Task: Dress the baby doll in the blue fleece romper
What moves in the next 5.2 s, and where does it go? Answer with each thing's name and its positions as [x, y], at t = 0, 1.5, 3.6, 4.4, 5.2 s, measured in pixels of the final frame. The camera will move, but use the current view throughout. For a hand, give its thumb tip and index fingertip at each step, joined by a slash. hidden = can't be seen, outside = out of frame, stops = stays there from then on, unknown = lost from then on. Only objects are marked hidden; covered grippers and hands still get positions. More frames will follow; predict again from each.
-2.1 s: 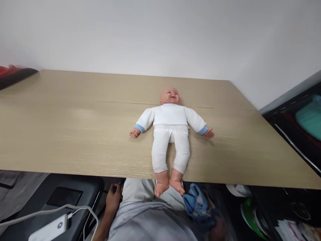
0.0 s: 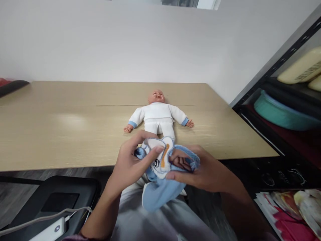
blue fleece romper: [163, 171] [168, 180] [162, 169] [163, 140] [159, 142]
left hand: [161, 150]/[158, 145] [148, 178]/[152, 169] [152, 163]/[155, 162] [152, 140]/[149, 137] [144, 128]/[146, 129]
right hand: [166, 178]/[170, 167] [165, 169]/[155, 159] [164, 167]/[156, 159] [162, 146]/[157, 136] [168, 137]/[166, 133]

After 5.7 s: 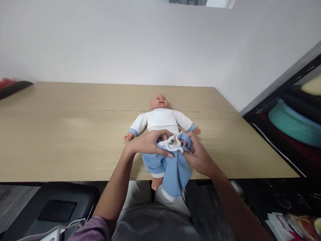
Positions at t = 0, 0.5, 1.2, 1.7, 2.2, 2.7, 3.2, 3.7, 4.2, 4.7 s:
blue fleece romper: [170, 161] [170, 164] [167, 160] [178, 165] [180, 172] [178, 171] [174, 158] [168, 155] [169, 153] [164, 147]
left hand: [173, 158]/[174, 139] [173, 161]/[177, 151] unknown
right hand: [177, 150]/[180, 146] [181, 156]/[174, 143] [178, 158]/[172, 148] [180, 175]/[185, 164] [186, 178]/[181, 173] [185, 177]/[185, 168] [184, 162]/[185, 155] [179, 154]/[177, 147] [183, 147]/[177, 142] [174, 140]/[172, 134]

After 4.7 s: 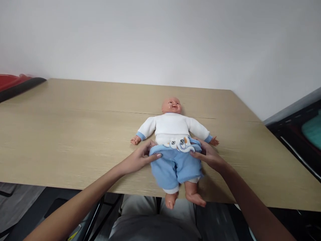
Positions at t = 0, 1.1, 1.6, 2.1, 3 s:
blue fleece romper: [176, 160] [174, 148] [172, 142] [173, 144] [172, 145]
left hand: [163, 155]/[157, 154] [153, 145]/[157, 138] [153, 135]/[156, 131] [155, 138]/[160, 132] [158, 130]/[156, 132]
right hand: [188, 153]/[185, 145] [191, 143]/[187, 139] [190, 137]/[183, 136] [191, 134]/[182, 137] [186, 136]/[185, 132]

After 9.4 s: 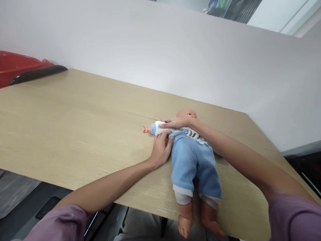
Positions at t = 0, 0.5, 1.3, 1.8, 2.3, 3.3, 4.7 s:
baby doll in white outfit: [191, 145] [191, 145] [190, 147] [191, 147] [190, 147] [186, 142] [181, 141]
blue fleece romper: [193, 159] [192, 157] [189, 158] [188, 157] [186, 157] [182, 150] [178, 149]
left hand: [173, 137]/[174, 138] [170, 135]/[169, 135] [165, 128]/[160, 129] [167, 128]/[163, 128] [173, 131]/[166, 134] [160, 126]/[159, 127] [156, 126]/[151, 126]
right hand: [160, 128]/[160, 127] [176, 129]/[169, 120] [176, 133]/[169, 129] [177, 131]/[171, 128] [171, 121]/[170, 124] [182, 115]/[183, 114] [182, 116]/[183, 120]

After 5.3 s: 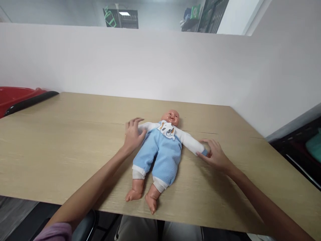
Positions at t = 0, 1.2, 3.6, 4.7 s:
left hand: [146, 128]/[146, 122] [185, 136]/[184, 136] [169, 123]/[171, 121] [150, 130]/[147, 134]
right hand: [197, 152]/[198, 143] [181, 144]/[184, 142] [172, 125]/[173, 127] [178, 137]/[179, 141]

